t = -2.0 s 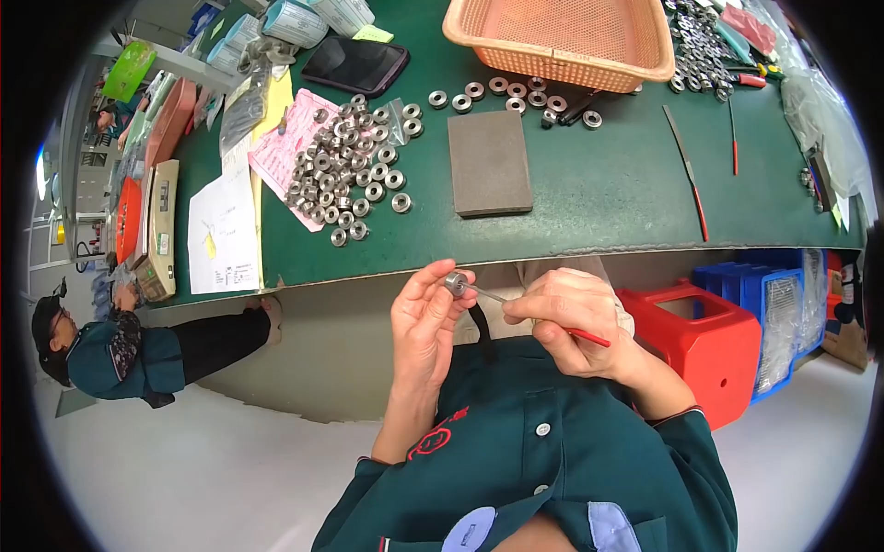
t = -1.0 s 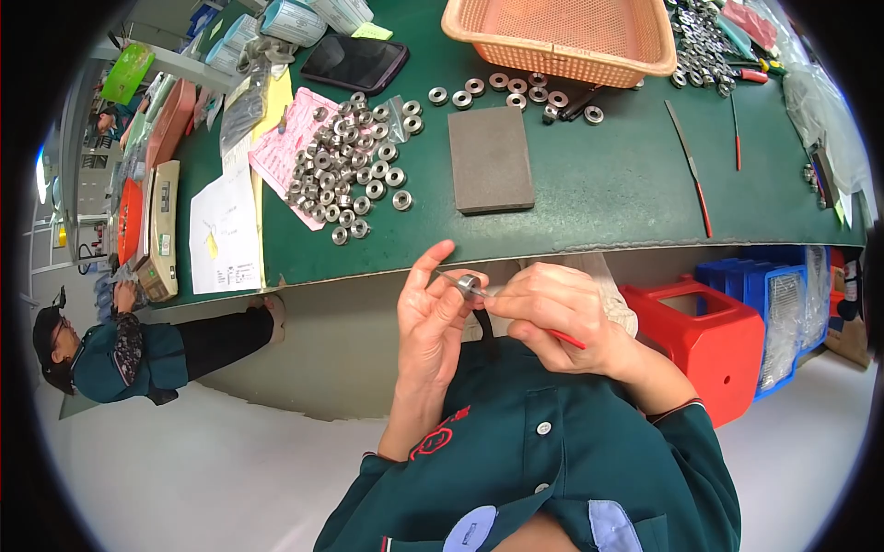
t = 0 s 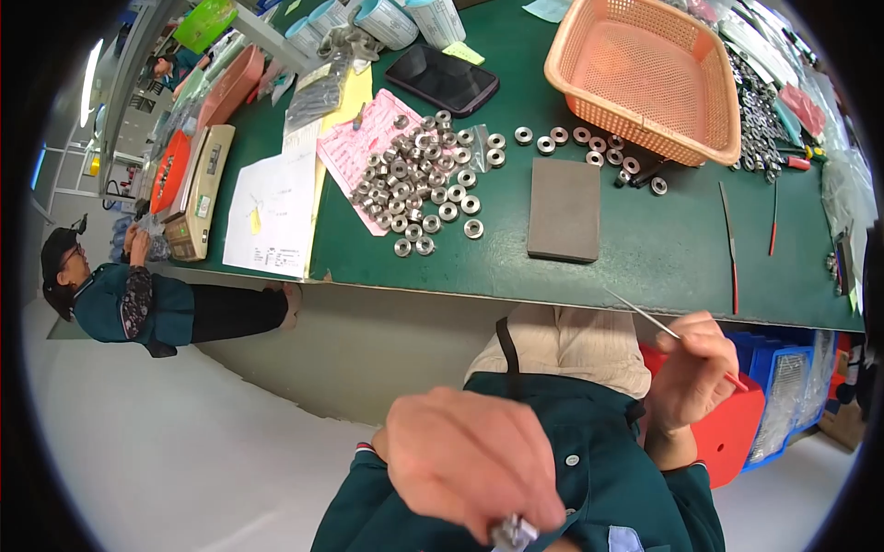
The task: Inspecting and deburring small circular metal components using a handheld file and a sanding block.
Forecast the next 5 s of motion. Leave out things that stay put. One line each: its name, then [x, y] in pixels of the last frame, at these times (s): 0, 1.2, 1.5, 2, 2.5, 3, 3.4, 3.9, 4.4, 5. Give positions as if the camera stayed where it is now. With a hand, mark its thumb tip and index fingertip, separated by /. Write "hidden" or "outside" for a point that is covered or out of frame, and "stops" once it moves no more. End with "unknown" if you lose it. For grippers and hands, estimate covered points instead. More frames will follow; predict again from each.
small steel ring: [512, 533] [482, 293] [482, 290] [489, 286] [602, 282] [549, 253] [484, 242] [537, 182] hidden hidden
red-handled needle file: [680, 339] [549, 354] [574, 337] [631, 330] [744, 344] [726, 303] [707, 292] [704, 295] [696, 294] [693, 302]
left hand: [459, 532]/[490, 473] [487, 303]/[479, 277] [478, 297]/[476, 271] [486, 289]/[484, 263] [615, 294]/[621, 277] [580, 265]/[577, 228] [478, 247]/[483, 218] [541, 171]/[557, 153] [637, 77]/[630, 57] [638, 201]/[653, 184]
right hand: [719, 369]/[680, 341] [518, 376]/[534, 340] [546, 350]/[551, 328] [623, 339]/[612, 320] [766, 371]/[745, 343] [743, 310]/[719, 293] [725, 296]/[700, 282] [718, 299]/[697, 287] [699, 288]/[684, 284] [694, 294]/[681, 291]

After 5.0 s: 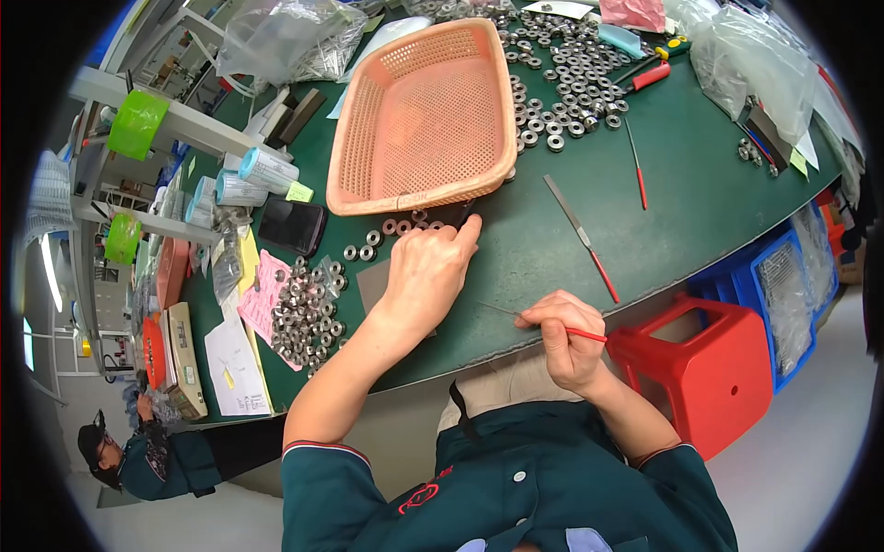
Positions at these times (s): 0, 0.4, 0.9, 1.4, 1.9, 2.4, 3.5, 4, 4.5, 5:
small steel ring: [466, 239] [466, 245] [439, 259] [468, 275] hidden hidden [404, 343] [385, 361] [389, 368] [397, 378]
red-handled needle file: [543, 322] [547, 322] [543, 318] [557, 322] [555, 316] [554, 290] [560, 278] [469, 390] [446, 399] [428, 387]
left hand: [465, 249]/[469, 225] [459, 258]/[457, 238] [435, 271]/[437, 242] [462, 291]/[456, 275] [468, 325]/[474, 295] [455, 314]/[466, 289] [409, 354]/[401, 327] [371, 368]/[389, 345] [378, 377]/[385, 352] [387, 387]/[397, 366]
right hand: [537, 316]/[526, 317] [537, 316]/[525, 316] [535, 314]/[527, 315] [558, 323]/[542, 316] [571, 332]/[549, 319] [578, 300]/[552, 296] [564, 268]/[544, 270] [484, 407]/[465, 387] [445, 406]/[439, 395] [419, 389]/[413, 384]

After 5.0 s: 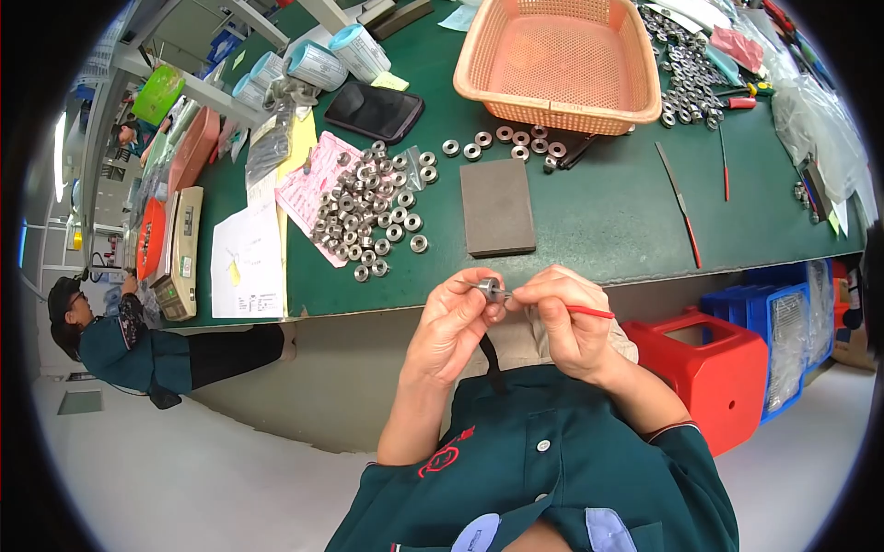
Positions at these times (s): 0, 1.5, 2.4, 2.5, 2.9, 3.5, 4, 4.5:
small steel ring: [489, 288] [455, 285] [461, 293] [478, 293] [425, 286] [433, 283] [447, 294] [432, 292]
red-handled needle file: [541, 299] [550, 293] [533, 289] [518, 291] [579, 261] [522, 288] [510, 283] [569, 263]
left hand: [473, 298]/[486, 278] [432, 286]/[455, 271] [437, 285]/[461, 290] [441, 283]/[463, 291] [405, 279]/[426, 287] [403, 280]/[431, 283] [424, 285]/[445, 298] [407, 286]/[431, 292]
right hand: [537, 297]/[518, 296] [547, 288]/[531, 291] [517, 286]/[509, 285] [516, 283]/[504, 285] [575, 260]/[553, 267] [508, 284]/[501, 286] [490, 280]/[489, 286] [573, 266]/[546, 265]

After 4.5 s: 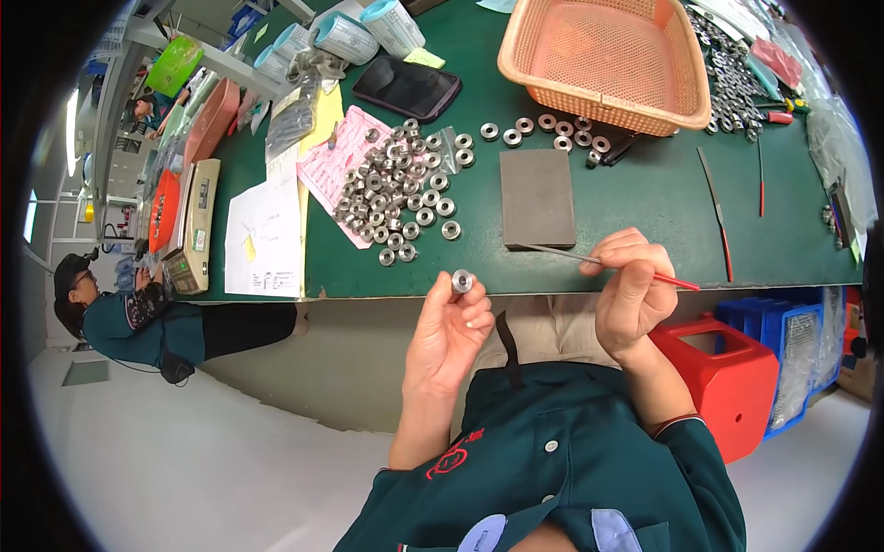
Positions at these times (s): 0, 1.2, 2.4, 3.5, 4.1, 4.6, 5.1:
small steel ring: [463, 282] [475, 276] [466, 275] [487, 286] [480, 288] [574, 381] [562, 282]
red-handled needle file: [615, 266] [547, 333] [576, 311] [520, 299] [568, 300] [657, 261] [651, 243]
left hand: [436, 274]/[462, 282] [451, 282]/[475, 261] [449, 282]/[462, 258] [478, 299]/[479, 268] [459, 295]/[475, 266] [549, 378]/[582, 333] [539, 283]/[559, 262]
right hand: [620, 271]/[590, 266] [518, 355]/[523, 322] [567, 323]/[556, 306] [506, 327]/[500, 302] [555, 335]/[545, 310] [640, 283]/[640, 256] [623, 296]/[640, 237]

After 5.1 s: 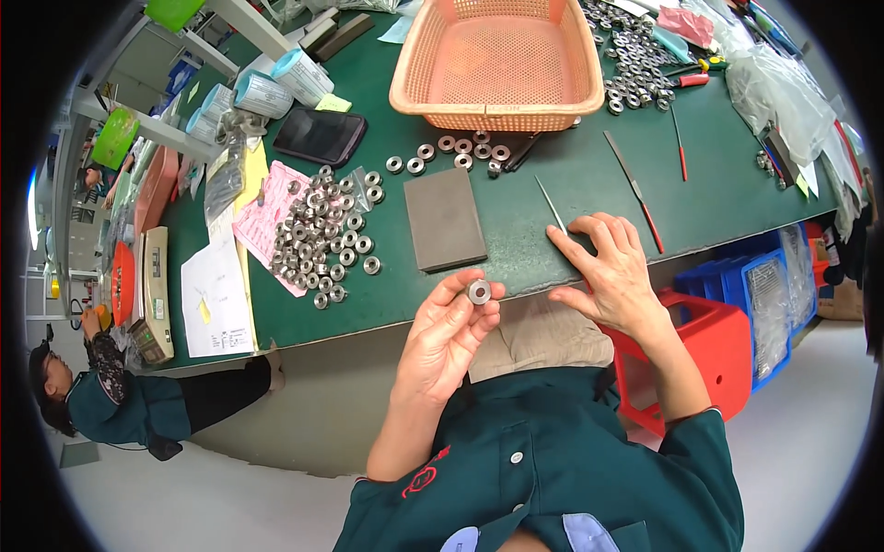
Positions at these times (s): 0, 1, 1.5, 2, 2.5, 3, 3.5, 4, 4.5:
small steel ring: [479, 293] [403, 303] [388, 314] [376, 347] [353, 377] [372, 383] [370, 384] [367, 376] [364, 369]
gray sanding block: [445, 219] [444, 217] [447, 216] [386, 304] [370, 296] [370, 347] [389, 300] [369, 357] [419, 288]
left hand: [456, 298]/[474, 274] [401, 317]/[392, 291] [383, 328]/[375, 304] [371, 360]/[361, 336] [353, 386]/[340, 365] [368, 388]/[356, 369] [372, 396]/[356, 375] [362, 398]/[348, 366] [361, 384]/[349, 359]
right hand: [550, 292]/[555, 232] [430, 273]/[456, 178] [453, 265]/[458, 199] [406, 367]/[373, 320] [398, 343]/[364, 293] [404, 402]/[366, 364] [416, 352]/[387, 301] [404, 385]/[367, 343] [438, 336]/[427, 274]

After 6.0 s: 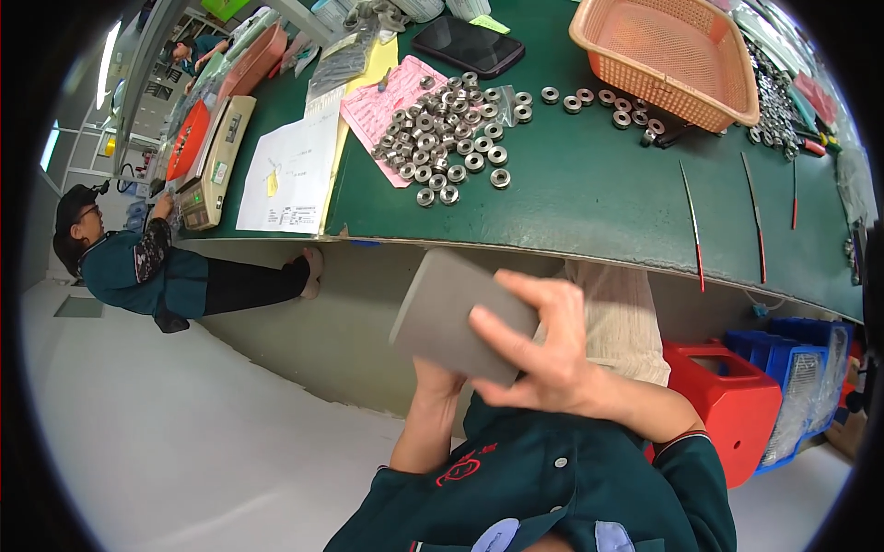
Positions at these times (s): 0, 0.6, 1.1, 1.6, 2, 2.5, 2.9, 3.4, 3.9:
small steel ring: hidden [456, 283] [462, 287] [468, 292] [466, 278] [470, 287] [468, 292] [466, 300] [461, 303]
gray sanding block: [464, 317] [543, 242] [479, 295] [535, 243] [543, 292] [536, 300] [529, 320] [533, 306] [528, 310]
left hand: [450, 306]/[450, 279] [440, 295]/[445, 270] [451, 288]/[452, 271] [444, 290]/[460, 271] [447, 280]/[464, 262] [451, 291]/[467, 265] [449, 303]/[467, 273] [446, 314]/[460, 279] [438, 314]/[456, 280]
right hand: [487, 358]/[483, 289] [538, 300]/[555, 226] [499, 339]/[498, 269] [541, 303]/[549, 231] [560, 337]/[540, 279] [553, 353]/[531, 294] [553, 364]/[526, 305] [551, 363]/[526, 303] [546, 368]/[520, 309]

